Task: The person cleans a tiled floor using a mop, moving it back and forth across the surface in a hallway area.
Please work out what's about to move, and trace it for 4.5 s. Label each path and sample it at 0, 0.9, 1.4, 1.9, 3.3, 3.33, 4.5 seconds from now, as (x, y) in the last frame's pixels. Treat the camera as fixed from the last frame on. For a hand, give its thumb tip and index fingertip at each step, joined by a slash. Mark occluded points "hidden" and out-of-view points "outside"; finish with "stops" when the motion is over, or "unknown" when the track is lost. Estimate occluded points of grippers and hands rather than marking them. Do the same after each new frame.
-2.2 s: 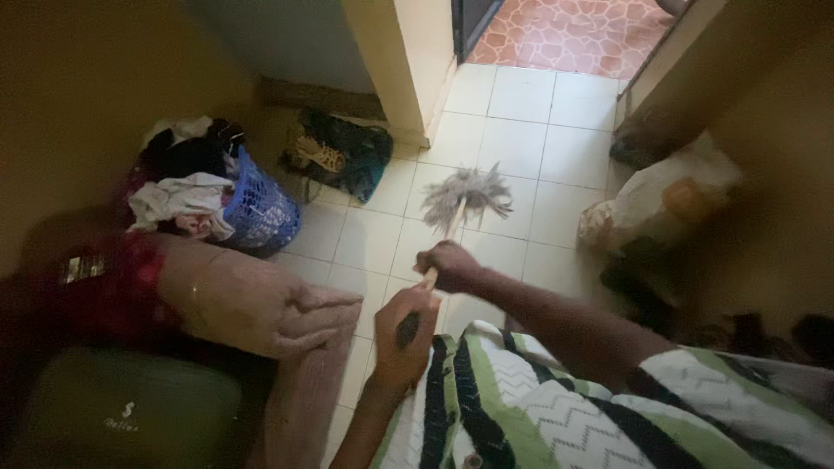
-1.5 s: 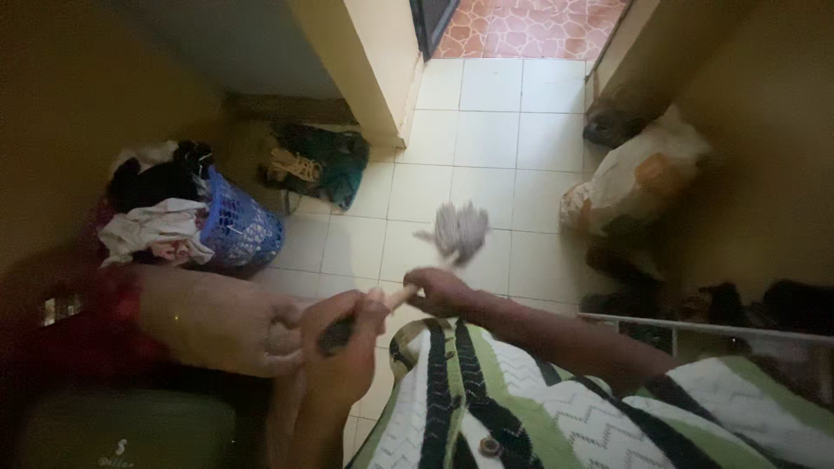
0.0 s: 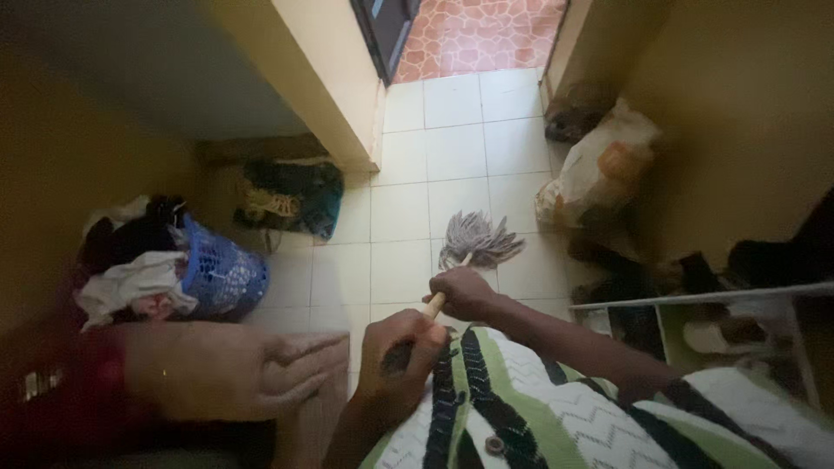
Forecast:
string mop with wooden handle: (467, 261) (428, 340) (441, 318) outside outside outside (453, 355)
left hand: (436, 324)/(434, 342) (498, 437)/(492, 467) (494, 448)/(481, 468) outside outside outside outside
right hand: (425, 299)/(439, 298) (422, 383)/(428, 376) (437, 349)/(444, 339) outside outside outside (435, 374)/(437, 362)

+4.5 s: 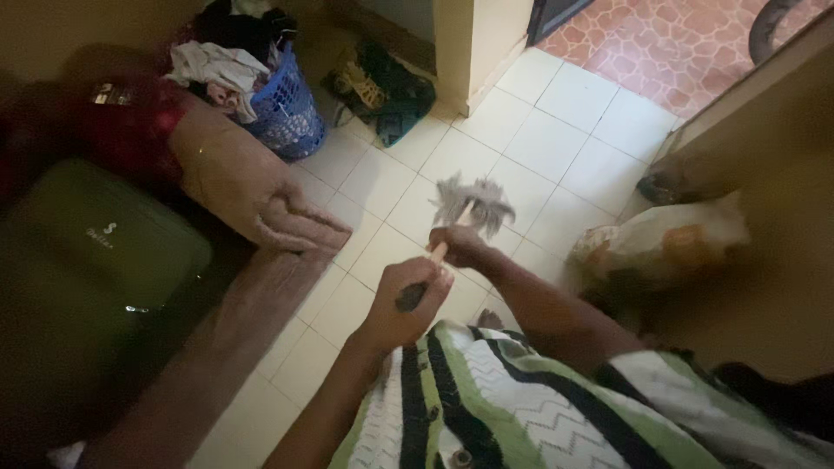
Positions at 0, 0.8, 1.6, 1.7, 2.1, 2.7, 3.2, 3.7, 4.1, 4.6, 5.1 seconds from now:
string mop with wooden handle: (461, 220) (452, 240) (452, 264) (452, 258) (473, 201) (468, 220) (431, 227) (443, 203) (456, 225) (489, 202) (467, 254)
left hand: (447, 275)/(432, 289) (419, 292)/(408, 310) (337, 282)/(350, 296) (344, 270)/(350, 292) (417, 242)/(404, 267) (428, 288)/(410, 307) (368, 321)/(363, 351) (409, 274)/(400, 298) (417, 283)/(401, 310) (472, 257)/(447, 274) (397, 263)/(382, 291)
right hand: (428, 249)/(435, 244) (405, 272)/(405, 268) (386, 296)/(385, 293) (389, 286)/(388, 282) (420, 232)/(429, 232) (427, 256)/(435, 253) (373, 281)/(387, 282) (406, 250)/(415, 249) (405, 272)/(414, 272) (443, 237)/(454, 237) (400, 274)/(407, 274)

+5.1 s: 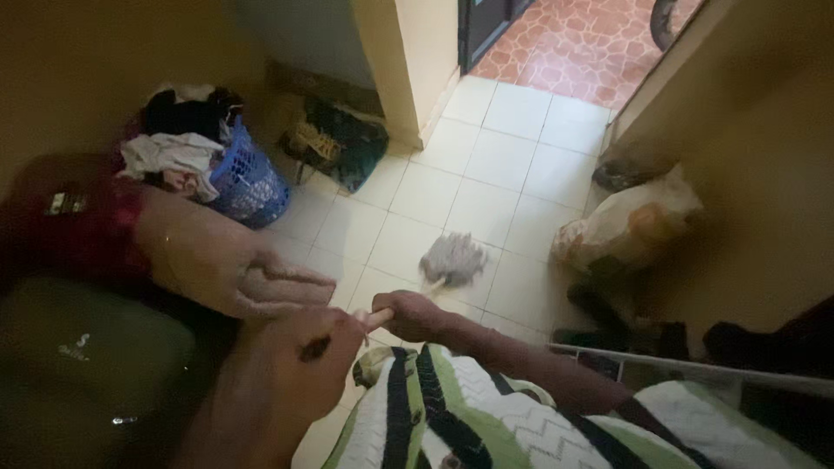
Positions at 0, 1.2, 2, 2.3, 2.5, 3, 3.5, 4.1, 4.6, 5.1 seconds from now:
string mop with wooden handle: (433, 288) (410, 298) (414, 297) (421, 273) (425, 280) (428, 301) (417, 301) (379, 297) (324, 332) (378, 366)
left hand: (354, 321)/(344, 351) (386, 360)/(358, 388) (373, 349)/(367, 376) (410, 345)/(390, 367) (371, 340)/(352, 373) (372, 358)/(354, 399) (331, 371)/(322, 399) (340, 399)/(336, 420) (292, 461)/outside (223, 427)/(228, 458)
right hand: (376, 317)/(384, 315) (376, 340)/(382, 333) (380, 328)/(386, 321) (402, 301)/(408, 294) (385, 308)/(393, 305) (392, 327)/(388, 325) (375, 327)/(376, 326) (371, 336)/(371, 331) (323, 374)/(322, 369) (333, 394)/(328, 387)

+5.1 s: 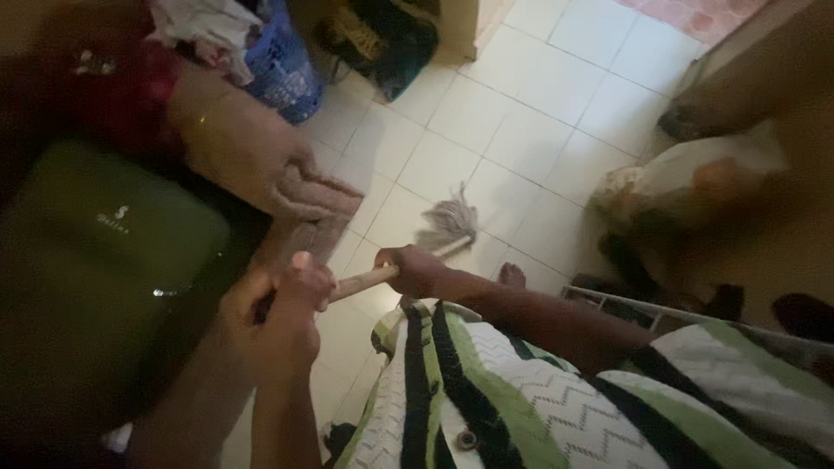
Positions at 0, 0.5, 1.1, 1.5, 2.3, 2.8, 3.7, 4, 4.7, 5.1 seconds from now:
string mop with wooden handle: (443, 251) (522, 185) (519, 245) (541, 181) (567, 167) (540, 225) (491, 212) (505, 175) (488, 231) (492, 179)
left hand: (309, 267)/(312, 297) (488, 245)/(470, 266) (452, 211)/(440, 236) (512, 224)/(488, 246) (567, 215)/(534, 232) (512, 191)/(481, 225) (393, 243)/(388, 273) (466, 220)/(449, 245) (408, 233)/(397, 257) (476, 233)/(463, 253)
right hand: (383, 281)/(379, 275) (460, 212)/(471, 208) (440, 254)/(435, 253) (476, 210)/(482, 205) (513, 197)/(514, 190) (450, 231)/(445, 231) (422, 255)/(418, 248) (449, 212)/(451, 209) (425, 256)/(419, 253) (447, 217)/(448, 210)

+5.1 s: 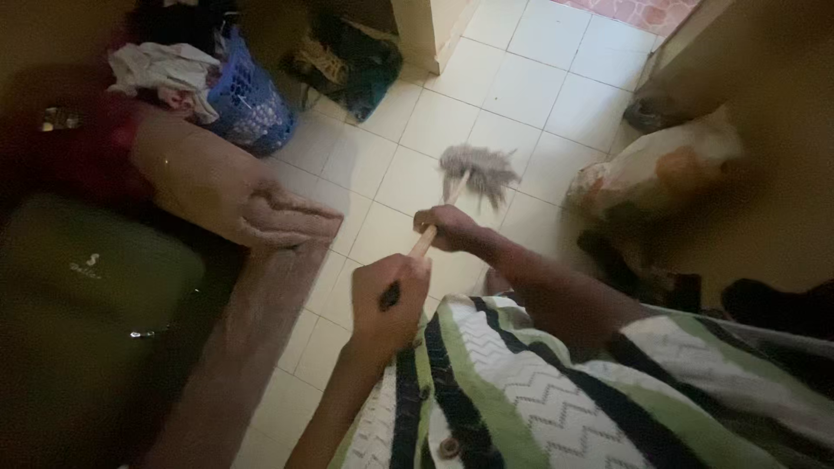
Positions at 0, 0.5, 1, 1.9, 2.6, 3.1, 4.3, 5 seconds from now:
string mop with wooden handle: (452, 198) (428, 221) (468, 140) outside outside outside (453, 153) (439, 201)
left hand: (427, 262)/(417, 283) (377, 290)/(363, 322) (462, 214)/(432, 226) outside outside outside (425, 235)/(413, 239) (418, 250)/(393, 265)
right hand: (420, 236)/(420, 228) (393, 266)/(390, 257) (435, 191)/(442, 188) (522, 25)/(534, 28) (528, 36)/(535, 41) outside (429, 194)/(435, 197) (392, 251)/(401, 251)

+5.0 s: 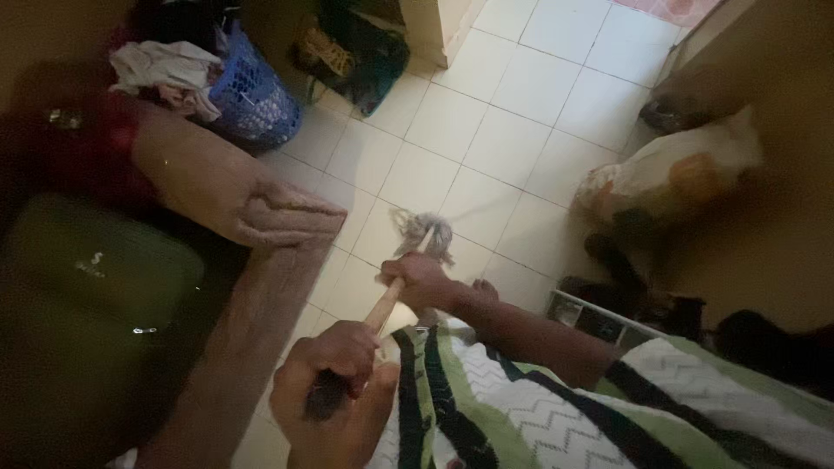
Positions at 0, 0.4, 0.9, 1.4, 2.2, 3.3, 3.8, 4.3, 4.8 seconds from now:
string mop with wooden handle: (421, 248) (487, 188) (397, 313) (507, 255) (455, 277) (401, 273) (448, 295) (530, 237) (436, 328)
left hand: (376, 349)/(347, 365) (423, 278)/(408, 298) (266, 369)/(244, 366) (407, 337)/(423, 330) (373, 364)/(372, 341) (395, 422)/(415, 398) (396, 391)/(410, 378) (501, 336)/(519, 331) outside/(424, 445)
right hand: (378, 282)/(389, 281) (446, 221)/(456, 221) (359, 330)/(356, 321) (462, 259)/(470, 261) (401, 274)/(410, 273) (389, 277)/(397, 278) (421, 297)/(425, 294) (479, 244)/(492, 241) (414, 320)/(419, 320)

